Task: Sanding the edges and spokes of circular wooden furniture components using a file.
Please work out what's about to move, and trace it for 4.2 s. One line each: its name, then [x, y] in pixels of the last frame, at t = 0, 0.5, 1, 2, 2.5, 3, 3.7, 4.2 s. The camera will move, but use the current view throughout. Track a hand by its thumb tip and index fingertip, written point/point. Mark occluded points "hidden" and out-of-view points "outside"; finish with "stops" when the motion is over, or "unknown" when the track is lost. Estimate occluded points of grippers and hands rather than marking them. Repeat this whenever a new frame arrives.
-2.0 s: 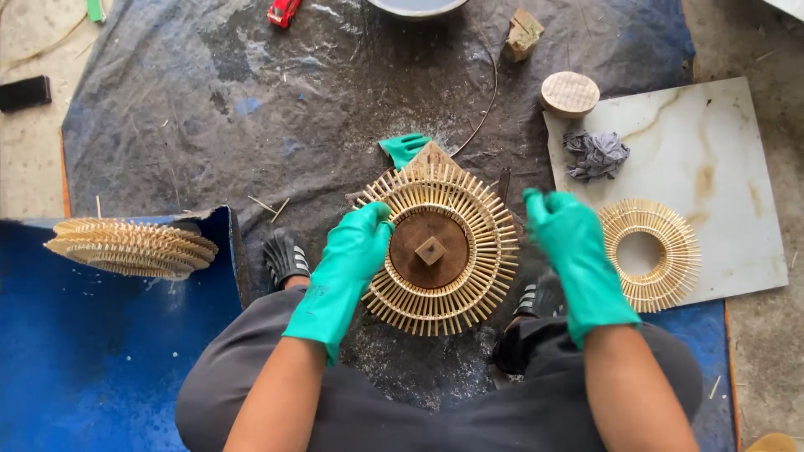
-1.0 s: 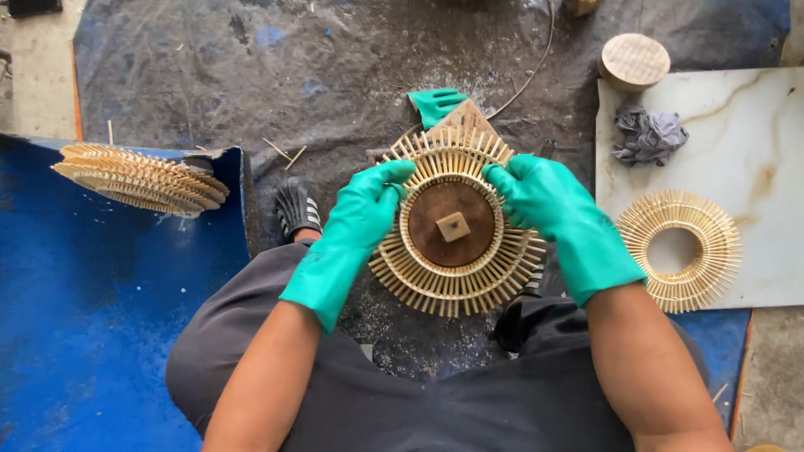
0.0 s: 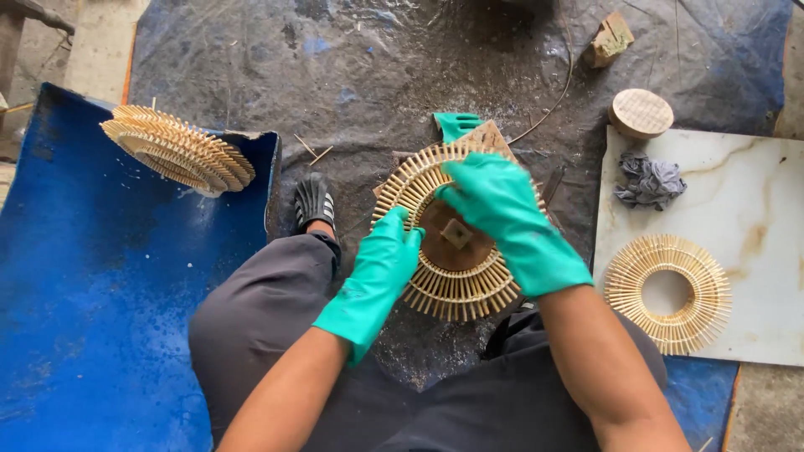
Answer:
large bamboo spoked ring: [457, 232] [459, 241] [450, 229] [432, 146] [443, 207] [440, 216] [444, 231] [432, 213]
brown wooden disc with square hub: [456, 235] [456, 235] [456, 235] [456, 235] [456, 235] [444, 214] [430, 223] [424, 208]
left hand: [416, 230]/[403, 214] [426, 203]/[415, 203] [380, 205]/[372, 195] [337, 198]/[327, 145] [375, 213]/[373, 202] [455, 259]/[456, 177] [444, 234]/[437, 200] [314, 160]/[351, 173]
right hand: [444, 195]/[455, 181] [436, 199]/[462, 194] [525, 156]/[523, 150] [562, 185]/[554, 140] [504, 195]/[507, 201] [497, 208]/[508, 215] [575, 191]/[571, 194] [546, 186]/[523, 200]

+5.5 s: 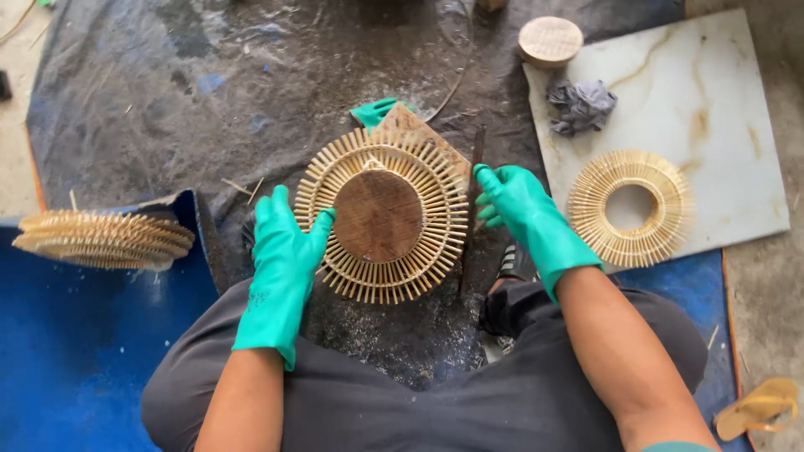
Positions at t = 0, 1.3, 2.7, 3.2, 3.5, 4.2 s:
large bamboo spoked ring: [379, 216] [423, 208] [384, 213] [384, 195] stops
brown wooden disc with square hub: [378, 216] [463, 193] [369, 218] [379, 191] stops
long dark metal file: [471, 211] [500, 232] [486, 167] [496, 157] [493, 156] [497, 148]
thin flat wooden stick: hidden hidden [451, 202] [463, 195] [461, 194] [461, 185]
left hand: [335, 215]/[285, 187] [437, 241]/[412, 177] [409, 236]/[371, 190] [412, 233]/[380, 168] stops
right hand: [475, 176]/[479, 198] [487, 233]/[486, 239] [487, 202]/[491, 196] [493, 190]/[508, 188] [493, 188]/[508, 187] [497, 178]/[510, 179]

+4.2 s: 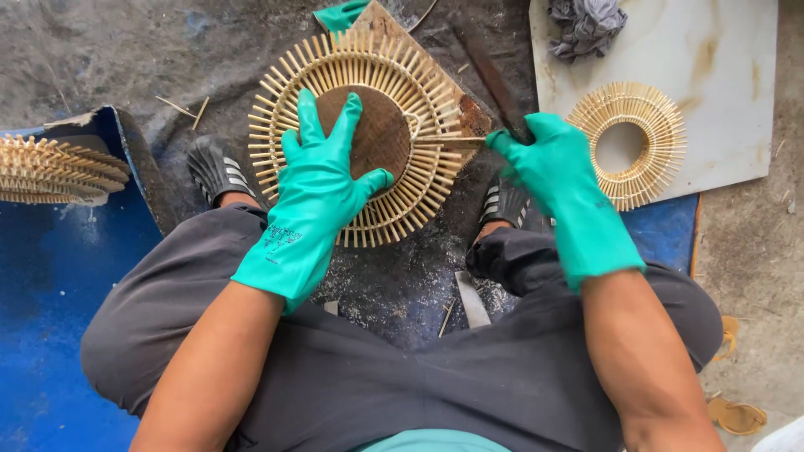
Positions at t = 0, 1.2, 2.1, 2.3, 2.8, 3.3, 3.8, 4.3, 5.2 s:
large bamboo spoked ring: [356, 138] [360, 142] [365, 143] [365, 144] [366, 150] [366, 154] [360, 162] [361, 164] [354, 157]
brown wooden disc with square hub: [359, 136] [362, 140] [370, 141] [368, 142] [368, 149] [370, 152] [363, 163] [364, 166] [357, 160]
long dark metal file: [500, 95] [593, 248] [547, 117] [610, 193] [618, 177] [545, 131] [556, 118] [537, 127] [546, 116]
thin flat wooden stick: [450, 139] [431, 233] [462, 150] [478, 196] [449, 188] [461, 158] [464, 153] [453, 168] [458, 148]
left hand: [387, 186]/[354, 103] [384, 190]/[370, 109] [389, 198]/[376, 115] [388, 198]/[376, 117] [380, 204]/[383, 131] [387, 208]/[380, 126] [378, 214]/[374, 142] [380, 220]/[372, 137] [379, 208]/[368, 131]
right hand: [495, 135]/[507, 136] [480, 205]/[466, 192] [502, 156]/[517, 159] [510, 176]/[501, 163] [506, 178]/[506, 166] [499, 154]/[510, 160] [503, 154]/[518, 160] [495, 161]/[511, 165] [500, 145]/[514, 151]

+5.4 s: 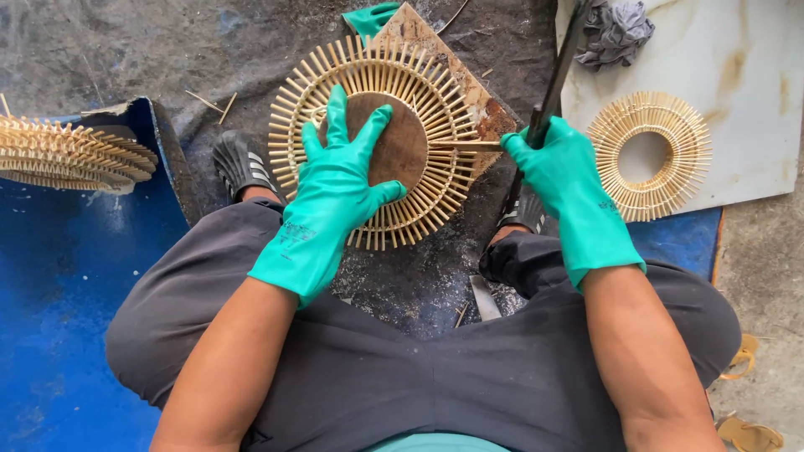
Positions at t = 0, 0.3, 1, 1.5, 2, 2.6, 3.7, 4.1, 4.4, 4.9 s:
large bamboo spoked ring: [373, 143] [371, 143] [374, 148] [373, 150] [376, 146] [379, 139] [368, 143] [374, 140] [377, 142] [379, 126]
brown wooden disc with square hub: [374, 144] [373, 143] [377, 148] [376, 148] [377, 146] [380, 138] [370, 141] [376, 137] [381, 139] [382, 123]
long dark metal file: [548, 107] [544, 110] [506, 317] [510, 309] [525, 274] [563, 103] [481, 330] [604, 162] [550, 130] [546, 103]
thin flat wooden stick: [465, 143] [464, 147] [484, 270] [498, 269] [496, 251] [468, 140] [479, 332] [491, 227] [475, 141] [475, 136]
left hand: [398, 199]/[385, 114] [396, 201]/[386, 113] [403, 191]/[387, 108] [399, 200]/[394, 120] [399, 198]/[400, 122] [403, 197]/[398, 116] [411, 184]/[381, 104] [406, 189]/[389, 113] [408, 193]/[392, 111] [408, 185]/[400, 105]
right hand: [508, 139]/[526, 144] [505, 141]/[525, 144] [491, 264]/[473, 238] [503, 267]/[482, 236] [509, 238]/[501, 203] [511, 140]/[545, 131] [480, 287]/[448, 284] [541, 188]/[549, 167] [521, 132]/[541, 130] [519, 130]/[542, 129]

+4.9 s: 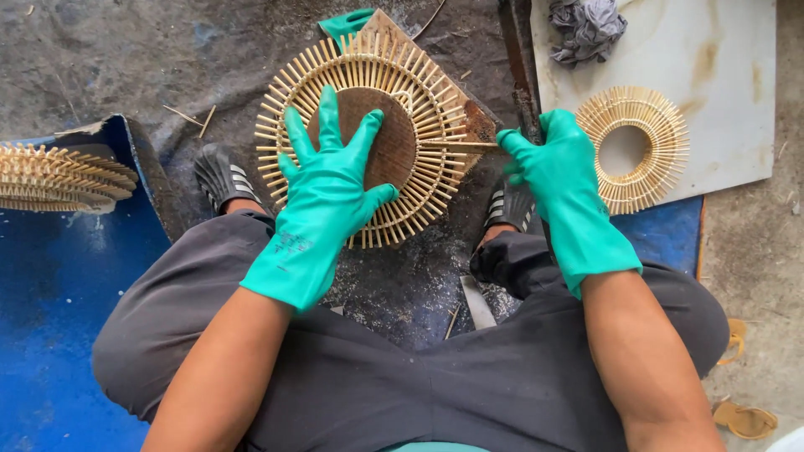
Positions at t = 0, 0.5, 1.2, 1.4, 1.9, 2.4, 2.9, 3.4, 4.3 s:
large bamboo spoked ring: [362, 141] [333, 157] [348, 151] [347, 147] [347, 153] [352, 155] [354, 162] [355, 162] [360, 153]
brown wooden disc with square hub: [364, 138] [333, 154] [351, 149] [350, 145] [348, 151] [354, 154] [357, 161] [357, 160] [362, 152]
long dark metal file: [528, 107] [544, 99] [489, 121] [481, 124] [502, 114] [487, 127] [587, 296] [583, 273] [527, 126]
thin flat wooden stick: [460, 144] [454, 159] [442, 154] [437, 155] [449, 147] [441, 156] [423, 252] [419, 235] [448, 164]
left hand: [396, 198]/[382, 118] [397, 183]/[376, 178] [382, 198]/[348, 115] [382, 198]/[351, 112] [378, 205]/[358, 123] [378, 215]/[368, 127] [380, 212]/[375, 134] [376, 216]/[376, 138] [382, 214]/[375, 129]
right hand: [503, 135]/[526, 133] [489, 162]/[515, 123] [477, 157]/[491, 156] [470, 160]/[488, 158] [483, 156]/[497, 158] [474, 160]/[491, 163] [475, 244]/[459, 223] [461, 233]/[448, 217] [481, 167]/[495, 172]

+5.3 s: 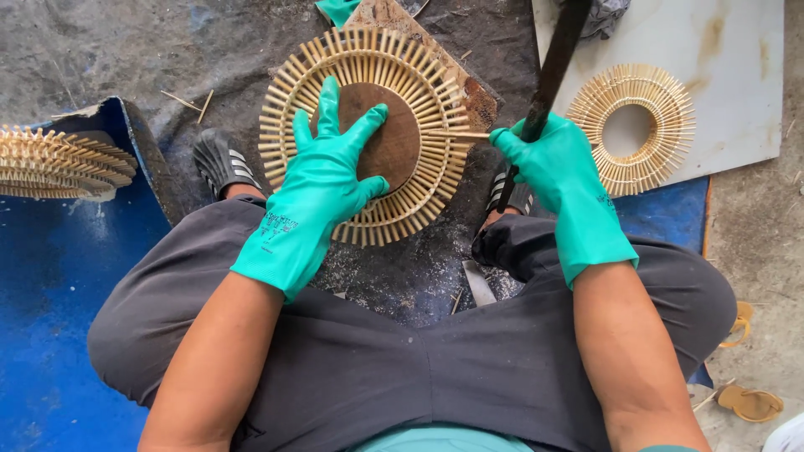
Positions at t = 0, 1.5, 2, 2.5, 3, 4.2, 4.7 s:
large bamboo spoked ring: [366, 136] [355, 131] [355, 132] [358, 141] [362, 130] [360, 118] [365, 124]
brown wooden disc with square hub: [367, 137] [359, 130] [359, 132] [360, 142] [364, 131] [361, 118] [366, 124]
long dark metal file: [541, 103] [555, 98] [598, 142] [610, 124] [535, 95] [608, 85] [612, 98]
thin flat wooden stick: [456, 134] [448, 138] [420, 158] [439, 144] [454, 136] [473, 108] [446, 117]
left hand: [385, 191]/[378, 110] [386, 188]/[367, 99] [384, 190]/[368, 103] [371, 201]/[381, 123] [387, 191]/[373, 106] [388, 182]/[382, 102] [380, 185]/[391, 117]
right hand: [495, 135]/[508, 142] [493, 138]/[498, 139] [473, 154]/[471, 142] [491, 138]/[491, 125] [488, 134]/[500, 138] [516, 108]/[508, 105] [500, 114]/[498, 105]

